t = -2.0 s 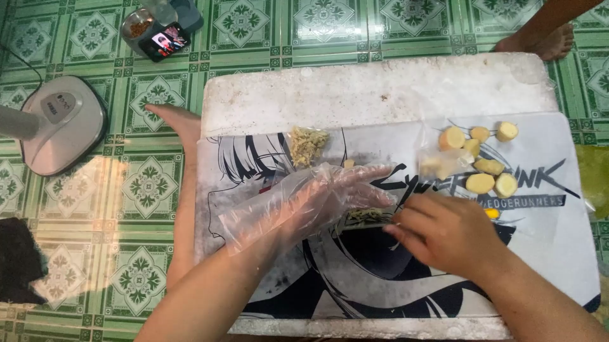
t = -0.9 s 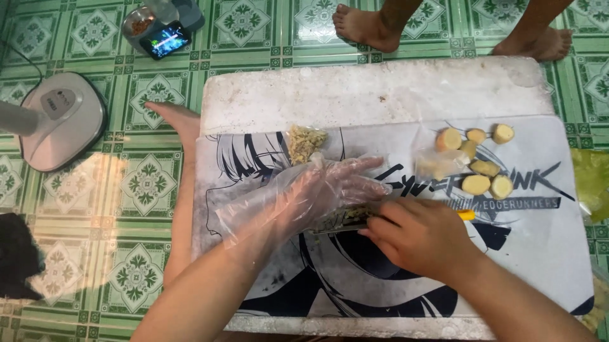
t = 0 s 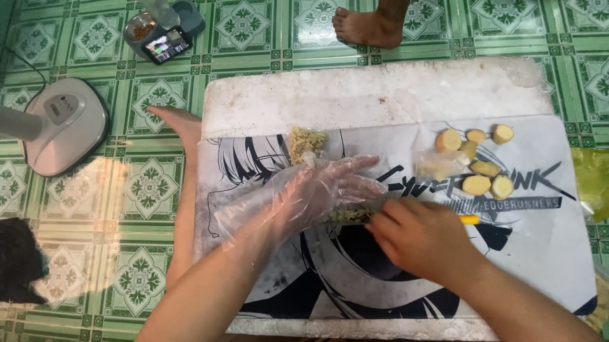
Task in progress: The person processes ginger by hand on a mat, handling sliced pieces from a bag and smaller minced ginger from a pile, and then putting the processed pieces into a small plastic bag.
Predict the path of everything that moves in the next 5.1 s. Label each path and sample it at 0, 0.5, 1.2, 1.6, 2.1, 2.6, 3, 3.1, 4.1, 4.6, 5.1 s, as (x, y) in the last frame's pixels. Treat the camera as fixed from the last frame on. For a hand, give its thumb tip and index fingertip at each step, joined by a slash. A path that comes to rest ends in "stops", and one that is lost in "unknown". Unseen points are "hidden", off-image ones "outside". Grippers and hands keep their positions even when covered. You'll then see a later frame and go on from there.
yellow-handled knife: (467, 219) (472, 212) (487, 179) (491, 186) (481, 186) (479, 192) (480, 194) (480, 194) (488, 201) (472, 208) (486, 202)
left hand: (309, 159)/(375, 162) (313, 147)/(376, 158) (316, 174)/(380, 165) (316, 164)/(382, 165) (312, 155)/(376, 158) (317, 154)/(379, 158) (335, 168)/(374, 162) (311, 157)/(374, 158) (314, 161)/(377, 162) (314, 161)/(377, 159) (331, 163)/(379, 175)
right hand: (376, 221)/(384, 223) (375, 228)/(382, 225) (401, 206)/(397, 200) (398, 208)/(398, 201) (391, 200)/(389, 203) (394, 201)/(388, 200) (392, 204)/(384, 203) (390, 205)/(385, 205) (403, 205)/(394, 204) (383, 214)/(377, 212) (391, 209)/(383, 205)

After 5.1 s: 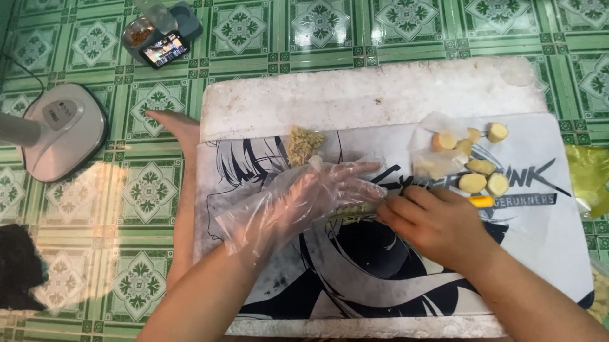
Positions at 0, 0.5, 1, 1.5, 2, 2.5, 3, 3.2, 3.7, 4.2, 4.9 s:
yellow-handled knife: (480, 201) (495, 204) (483, 198) (495, 201) (481, 193) (476, 190) (476, 196) (489, 195) (502, 198) (515, 197) (508, 203)
left hand: (327, 165)/(375, 176) (328, 158)/(378, 165) (320, 170)/(377, 168) (321, 164)/(379, 170) (313, 166)/(377, 165) (315, 164)/(376, 161) (314, 163)/(374, 159) (316, 166)/(374, 162) stops
right hand: (387, 209)/(379, 205) (398, 209)/(393, 204) (392, 213)/(388, 205) (404, 212)/(392, 203) (393, 202)/(391, 204) (388, 201)/(387, 203) (389, 205)/(391, 203) (395, 204)/(395, 202) (408, 204)/(404, 201) (422, 207)/(410, 197) (421, 208)/(412, 198)

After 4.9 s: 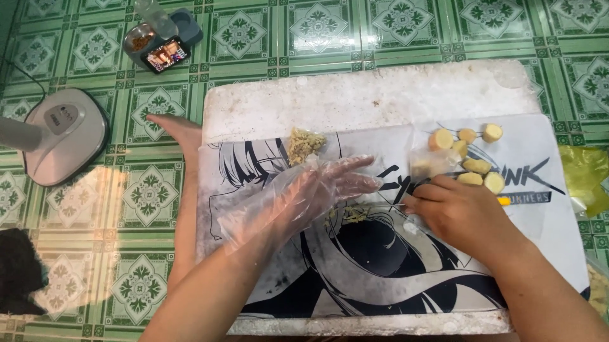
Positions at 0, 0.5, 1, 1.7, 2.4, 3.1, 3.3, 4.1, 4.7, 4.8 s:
yellow-handled knife: (502, 200) (507, 201) (503, 201) (494, 200) (515, 202) (487, 207) (481, 203) (466, 199) (476, 201) (475, 204)
left hand: (318, 168)/(371, 163) (318, 170)/(372, 165) (314, 167)/(369, 161) (321, 173)/(374, 166) (305, 161)/(363, 154) (314, 160)/(373, 157) (314, 158)/(377, 164) (311, 160)/(370, 171) (305, 154)/(364, 163) (314, 171)/(369, 173)
right hand: (418, 207)/(409, 197) (420, 207)/(406, 196) (420, 206)/(404, 195) (408, 209)/(403, 202) (427, 201)/(411, 190) (399, 208)/(390, 203) (391, 209)/(386, 206) (379, 213)/(371, 207) (387, 203)/(383, 202) (391, 205)/(385, 202)

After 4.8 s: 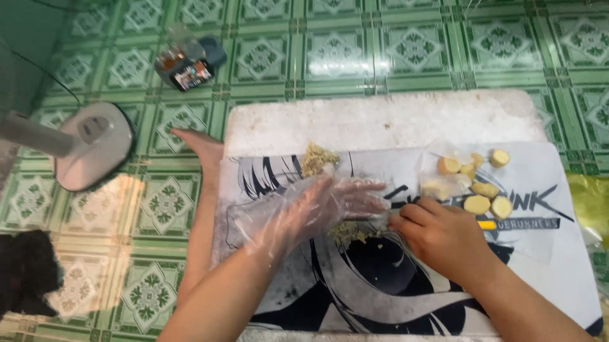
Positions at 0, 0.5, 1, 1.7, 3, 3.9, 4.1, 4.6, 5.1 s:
yellow-handled knife: (486, 225) (509, 222) (514, 223) (488, 226) (499, 214) (474, 213) (463, 213) (466, 198) (464, 203)
left hand: (329, 185)/(382, 191) (355, 200)/(380, 198) (349, 189)/(375, 196) (332, 180)/(380, 188) (329, 181)/(383, 190) (325, 176)/(375, 176) (320, 174)/(376, 174) (299, 168)/(366, 172) (335, 165)/(383, 181)
right hand: (403, 222)/(397, 219) (420, 220)/(415, 213) (428, 228)/(418, 220) (405, 230)/(401, 224) (412, 237)/(408, 232) (391, 222)/(390, 222) (387, 220)/(381, 221) (391, 210)/(386, 211) (392, 217)/(385, 220)

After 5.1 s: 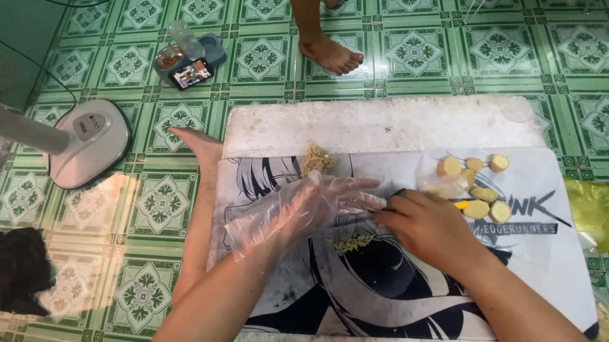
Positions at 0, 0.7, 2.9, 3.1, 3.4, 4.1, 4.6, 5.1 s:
yellow-handled knife: (461, 205) (506, 218) (468, 225) (475, 221) (479, 224) (474, 224) (465, 221) (463, 225)
left hand: (332, 167)/(379, 182) (321, 179)/(368, 174) (329, 181)/(382, 192) (323, 197)/(370, 206) (319, 169)/(375, 188) (326, 183)/(377, 186) (316, 178)/(370, 183) (319, 184)/(373, 184)
right hand: (388, 219)/(381, 222) (422, 234)/(413, 226) (397, 246)/(383, 235) (404, 247)/(385, 232) (401, 241)/(386, 229) (396, 237)/(384, 227) (387, 237)/(377, 228) (383, 239)/(374, 228)

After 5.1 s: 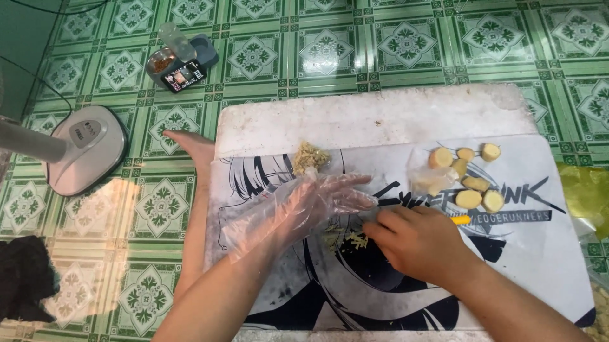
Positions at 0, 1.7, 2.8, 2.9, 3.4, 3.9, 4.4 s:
yellow-handled knife: (460, 219) (457, 216) (455, 220) (461, 217) (443, 209) (439, 208) (435, 207)
left hand: (314, 181)/(369, 180) (307, 174)/(365, 176) (313, 175)/(368, 178) (315, 175)/(367, 177) (306, 163)/(356, 163) (294, 164)/(356, 164) (293, 167)/(353, 160)
right hand: (380, 235)/(371, 225) (383, 233)/(365, 218) (387, 241)/(368, 227) (388, 238)/(369, 225) (367, 221)/(357, 215) (369, 225)/(357, 220) (365, 235)/(354, 230)

